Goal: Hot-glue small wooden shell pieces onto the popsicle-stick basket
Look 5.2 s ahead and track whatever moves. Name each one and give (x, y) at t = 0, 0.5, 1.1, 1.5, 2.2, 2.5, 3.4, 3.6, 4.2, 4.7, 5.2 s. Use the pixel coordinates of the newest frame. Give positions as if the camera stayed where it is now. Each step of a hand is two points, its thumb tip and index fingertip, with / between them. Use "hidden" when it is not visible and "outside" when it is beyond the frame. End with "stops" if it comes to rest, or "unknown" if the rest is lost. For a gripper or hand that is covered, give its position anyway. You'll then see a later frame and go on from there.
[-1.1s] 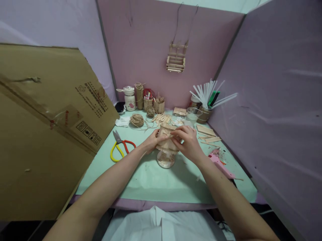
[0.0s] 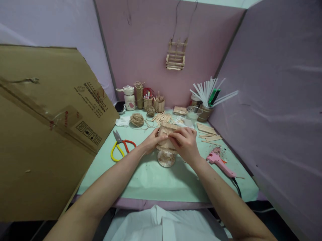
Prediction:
popsicle-stick basket: (168, 138) (168, 138) (168, 138) (168, 138) (169, 139) (169, 139) (167, 131) stops
left hand: (169, 136)/(166, 129) (163, 132)/(169, 133) (165, 135)/(168, 132) (167, 136)/(167, 131) (168, 137)/(168, 131) (168, 136)/(168, 131) (163, 131)/(161, 125) (164, 134)/(161, 123) unknown
right hand: (171, 136)/(169, 135) (178, 137)/(175, 133) (172, 135)/(170, 136) (172, 138)/(170, 135) (172, 143)/(169, 137) (172, 143)/(169, 136) (176, 137)/(185, 123) (173, 138)/(180, 124) (179, 140)/(185, 130) (186, 143)/(186, 145) (180, 144)/(184, 150)

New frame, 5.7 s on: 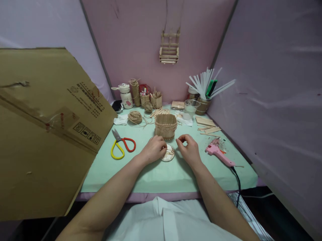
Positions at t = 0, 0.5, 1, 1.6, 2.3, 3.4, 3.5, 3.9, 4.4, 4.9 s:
left hand: (165, 148)/(165, 150) (163, 144)/(163, 147) (163, 146)/(165, 148) (167, 146)/(168, 146) (162, 145)/(163, 146) (165, 140)/(163, 138) (163, 138)/(162, 136) (160, 136)/(159, 135) (163, 138)/(160, 137) (166, 139)/(162, 137)
right hand: (178, 139)/(179, 142) (170, 149)/(168, 150) (169, 152)/(168, 154) (171, 145)/(170, 141) (171, 152)/(168, 156) (169, 139)/(169, 139) (171, 139)/(172, 141) (170, 150)/(168, 152) (170, 149)/(165, 151) (167, 139)/(167, 134)

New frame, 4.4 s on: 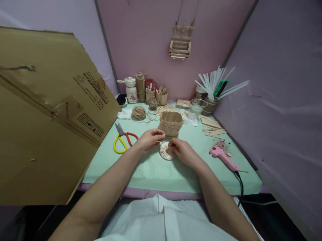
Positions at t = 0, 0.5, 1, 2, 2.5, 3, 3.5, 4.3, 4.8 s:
small wooden shell piece: (165, 135) (167, 137) (167, 137) (168, 137) (169, 137) (169, 137) (171, 137) (172, 142) (172, 142)
small wooden shell piece: hidden (169, 138) (169, 138) (170, 137) (171, 137) (171, 136) (173, 137) (178, 144) (182, 163)
left hand: (168, 136)/(164, 134) (170, 137)/(166, 135) (171, 137)/(166, 135) (170, 137)/(167, 136) (172, 137)/(167, 136) (173, 136)/(166, 135) (173, 137)/(168, 136) (174, 141)/(171, 140) (175, 141)/(172, 141)
right hand: (173, 147)/(169, 149) (171, 137)/(171, 132) (170, 136)/(172, 132) (171, 136)/(172, 137) (171, 136)/(171, 139) (172, 134)/(170, 137) (173, 136)/(173, 140) (179, 145)/(179, 149) (195, 154)/(192, 155)

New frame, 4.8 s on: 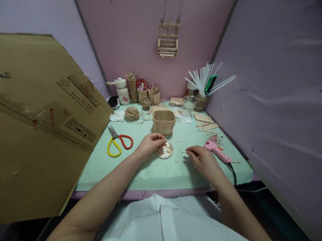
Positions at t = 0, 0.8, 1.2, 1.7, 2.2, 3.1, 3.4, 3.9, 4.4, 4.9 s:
pink hot glue gun: (216, 150) (211, 140) (194, 146) (193, 146) (193, 146) (193, 146) (193, 147) (192, 148) (210, 148) (213, 150)
right hand: (189, 151)/(187, 151) (211, 144)/(204, 143) (198, 150)/(188, 152) (196, 150)/(187, 155) (196, 150)/(187, 155) (196, 150)/(189, 156) (196, 150)/(189, 157) (196, 151)/(189, 158) (213, 148)/(216, 145) (179, 158)/(177, 161)

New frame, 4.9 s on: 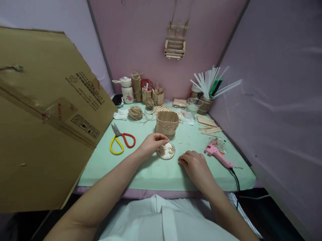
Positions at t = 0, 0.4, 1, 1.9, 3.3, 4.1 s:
small wooden shell piece: (176, 164) (175, 164) (168, 140) stops
right hand: (181, 160)/(179, 162) (180, 160)/(177, 163) (169, 139)/(169, 140) (169, 139)/(168, 140) (170, 140)/(169, 142) (170, 140)/(171, 143)

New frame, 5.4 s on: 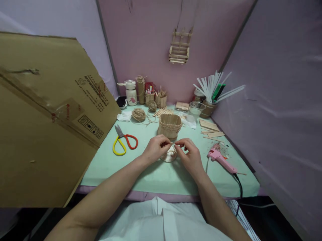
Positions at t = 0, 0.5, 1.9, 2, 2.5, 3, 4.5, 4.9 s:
pink hot glue gun: (220, 158) (220, 158) (220, 158) (220, 158) (220, 158) (220, 158) hidden (225, 169)
small wooden shell piece: (172, 143) (173, 147) (174, 145) (174, 145) (172, 146) (171, 145) (181, 157) (184, 167)
small wooden shell piece: (174, 144) (174, 147) (175, 145) (175, 145) (174, 146) (173, 146) (182, 157) (185, 167)
left hand: (170, 144)/(172, 146) (171, 149)/(173, 151) (175, 148)/(173, 148) (175, 147)/(173, 147) (176, 146)/(172, 149) (172, 146)/(171, 147) (177, 161)/(180, 162) (179, 168)/(182, 171)

